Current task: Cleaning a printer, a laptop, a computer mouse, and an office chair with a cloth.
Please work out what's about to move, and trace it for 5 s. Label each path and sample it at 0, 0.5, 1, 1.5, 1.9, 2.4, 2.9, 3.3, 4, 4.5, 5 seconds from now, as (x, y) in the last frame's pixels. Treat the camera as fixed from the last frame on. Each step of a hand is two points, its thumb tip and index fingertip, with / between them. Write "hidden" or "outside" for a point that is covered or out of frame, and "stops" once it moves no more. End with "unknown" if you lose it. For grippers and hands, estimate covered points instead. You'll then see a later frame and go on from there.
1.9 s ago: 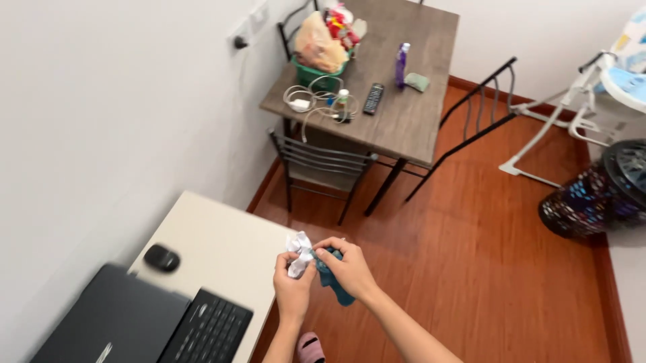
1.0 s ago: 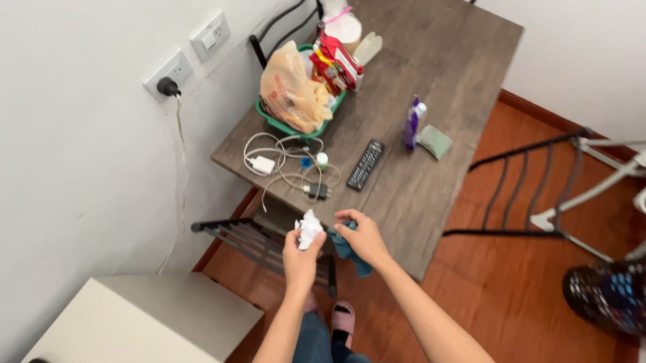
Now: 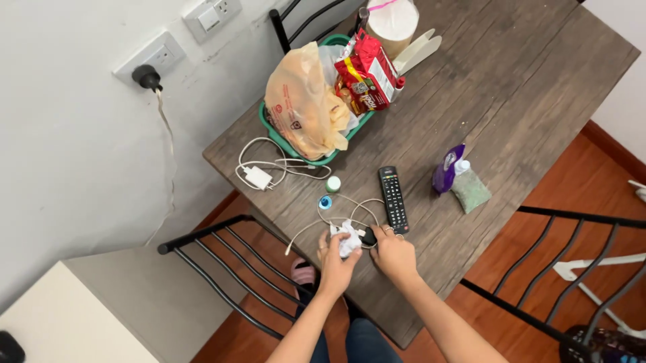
teal cleaning cloth: (340, 227) (371, 222) (361, 193) (332, 280) outside outside outside outside hidden hidden hidden
small green bottle with white cap: (333, 186) (333, 186) (349, 181) (288, 266) outside outside outside outside hidden hidden hidden
left hand: (356, 249)/(343, 235) (359, 254)/(320, 227) (326, 217)/(317, 210) (299, 293)/(281, 282) outside outside outside outside outside outside outside
right hand: (372, 250)/(373, 224) (362, 219)/(369, 201) (349, 191)/(354, 173) (319, 252)/(309, 238) outside outside outside outside outside outside outside

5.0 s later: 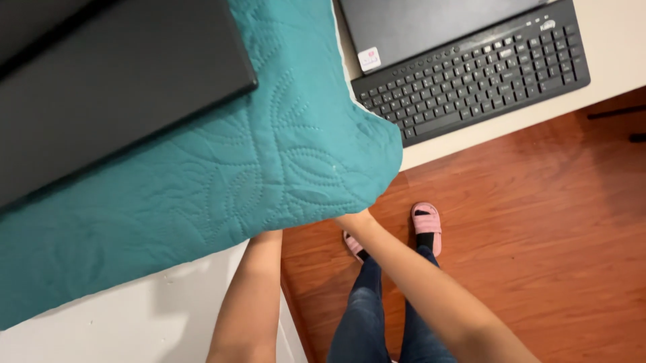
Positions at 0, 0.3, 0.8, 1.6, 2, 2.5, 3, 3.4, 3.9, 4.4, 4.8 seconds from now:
teal cleaning cloth: hidden hidden hidden hidden hidden (374, 178) (581, 101) (575, 72) outside outside outside
slim black wireless keyboard: (472, 76) (472, 76) (472, 76) (472, 76) (472, 76) (472, 76) (465, 69) (456, 78) (467, 51) stops
dark gray Acer laptop: (434, 20) (434, 20) (434, 20) (434, 20) (434, 20) (434, 20) (434, 20) (434, 20) outside outside outside
left hand: (296, 191)/(287, 182) (301, 184)/(293, 176) (275, 212)/(272, 208) (258, 213)/(257, 208) (261, 212)/(256, 205) (268, 213)/(258, 204) (380, 130)/(354, 128) (378, 130)/(353, 128) (352, 25)/(330, 29) (353, 20)/(335, 27) (346, 26)/(341, 31)
right hand: (322, 194)/(321, 175) (330, 189)/(330, 170) (279, 210)/(280, 195) (273, 202)/(274, 193) (318, 179)/(315, 174) (348, 194)/(332, 182) (598, 77)/(594, 62) (565, 44)/(561, 43) outside outside outside

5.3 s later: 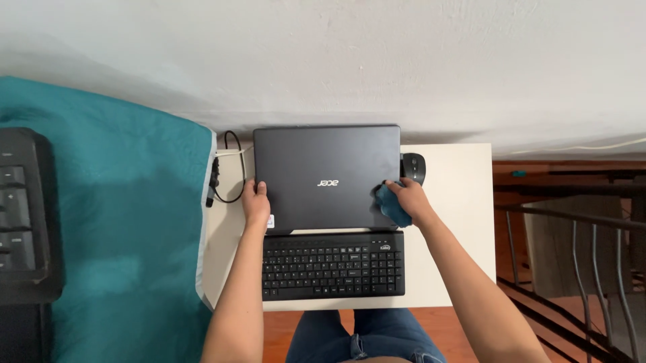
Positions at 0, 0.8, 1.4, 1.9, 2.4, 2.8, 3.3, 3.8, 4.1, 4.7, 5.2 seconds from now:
teal cleaning cloth: (392, 204) (393, 206) (410, 269) (403, 236) (380, 234) (381, 241) (381, 240) (342, 220) (359, 205) (338, 149) (345, 212)
dark gray Acer laptop: (327, 178) (328, 180) (330, 180) (327, 176) (315, 177) (318, 177) (320, 180) (322, 179) (324, 174) (314, 179) (315, 172)
left hand: (262, 182)/(261, 177) (262, 192)/(264, 188) (254, 254)/(242, 249) (264, 217)/(253, 211) (254, 213)/(248, 205) (256, 216)/(247, 209) (254, 210)/(254, 218) (238, 209)/(256, 208) (221, 216)/(257, 209) (256, 214)/(262, 212) (272, 229)/(254, 212)
right hand: (387, 181)/(391, 183) (390, 182)/(391, 184) (403, 246)/(406, 248) (401, 217)/(406, 211) (376, 214)/(387, 202) (377, 223)/(390, 215) (381, 217)/(388, 222) (319, 229)/(307, 202) (323, 209)/(322, 197) (332, 152)/(335, 149) (353, 226)/(347, 205)

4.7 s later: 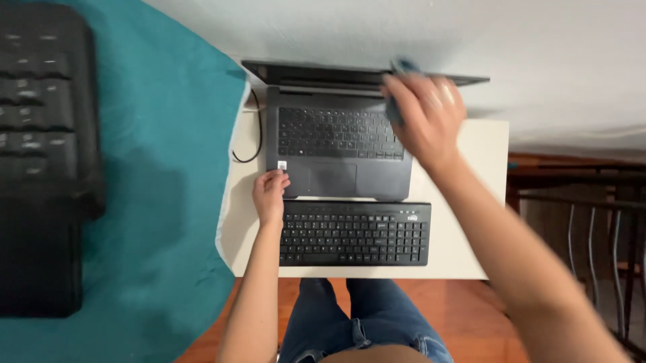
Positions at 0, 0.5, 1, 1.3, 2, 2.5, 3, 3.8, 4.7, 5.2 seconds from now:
teal cleaning cloth: (399, 86) (370, 174) (376, 182) (374, 178) (388, 178) (369, 178) (381, 182) (356, 107) (390, 109) (289, 126)
left hand: (274, 172)/(277, 173) (291, 188)/(274, 168) (288, 189)/(270, 168) (289, 187)/(271, 166) (288, 187)/(269, 168) (288, 186)/(269, 167) (288, 187)/(271, 169) (290, 189)/(273, 171) (289, 190)/(272, 173) (262, 194)/(259, 180)
right hand: (389, 91)/(397, 84) (377, 189)/(373, 166) (386, 194)/(383, 171) (386, 186)/(383, 171) (396, 190)/(393, 171) (382, 184)/(375, 166) (387, 191)/(382, 173) (362, 110)/(367, 113) (390, 118)/(389, 111) (278, 148)/(280, 140)

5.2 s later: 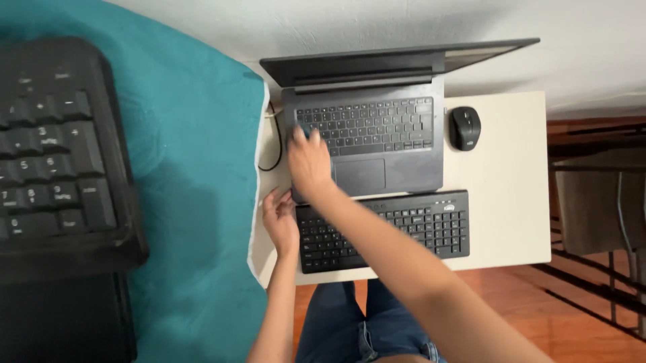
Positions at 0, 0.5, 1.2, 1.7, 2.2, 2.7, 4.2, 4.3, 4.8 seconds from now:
teal cleaning cloth: (304, 131) (333, 197) (392, 169) (487, 208) (524, 201) (491, 148) (525, 182) (517, 168) (541, 200)
black computer mouse: (464, 128) (464, 128) (464, 128) (464, 128) (464, 128) (464, 119) (498, 214) (510, 209) (513, 212)
left hand: (284, 203)/(279, 189) (298, 202)/(287, 187) (298, 205)/(288, 187) (439, 211)/(399, 159) (496, 230)/(475, 167) (481, 135)/(469, 108) (493, 192)/(498, 183) (496, 195)/(505, 179) (543, 222)/(489, 186)
right hand: (296, 155)/(296, 147) (332, 217)/(329, 206) (399, 187)/(390, 167) (498, 197)/(501, 184) (526, 200)/(534, 179) (473, 172)/(476, 148) (526, 179)/(523, 155) (524, 163)/(511, 148) (534, 205)/(515, 186)

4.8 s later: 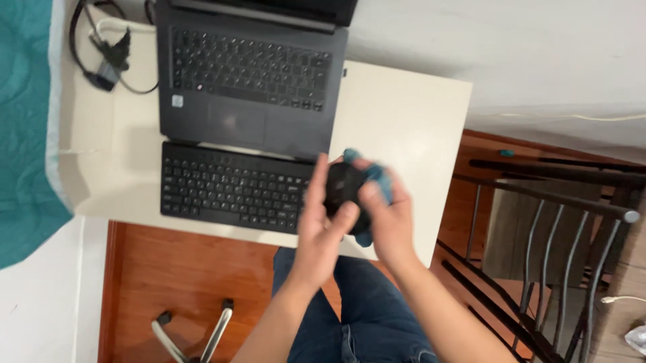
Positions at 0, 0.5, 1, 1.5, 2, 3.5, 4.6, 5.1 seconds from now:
teal cleaning cloth: (372, 187) (376, 186) (371, 175) (370, 135) (375, 92) (424, 148) (382, 204) (236, 168)
black computer mouse: (345, 194) (341, 194) (336, 194) (335, 149) (360, 153) (350, 126) stops
left hand: (357, 208)/(324, 158) (356, 228)/(302, 161) (351, 219)/(288, 157) (356, 168)/(310, 121) (370, 174)/(355, 129) (383, 220)/(380, 146) (290, 213)/(275, 183) (178, 229)/(150, 188)
right hand: (358, 188)/(356, 165) (356, 188)/(356, 158) (385, 172)/(369, 151) (365, 146)/(373, 118) (371, 105)/(376, 79) (419, 156)/(429, 132) (375, 217)/(383, 196) (236, 177)/(238, 161)

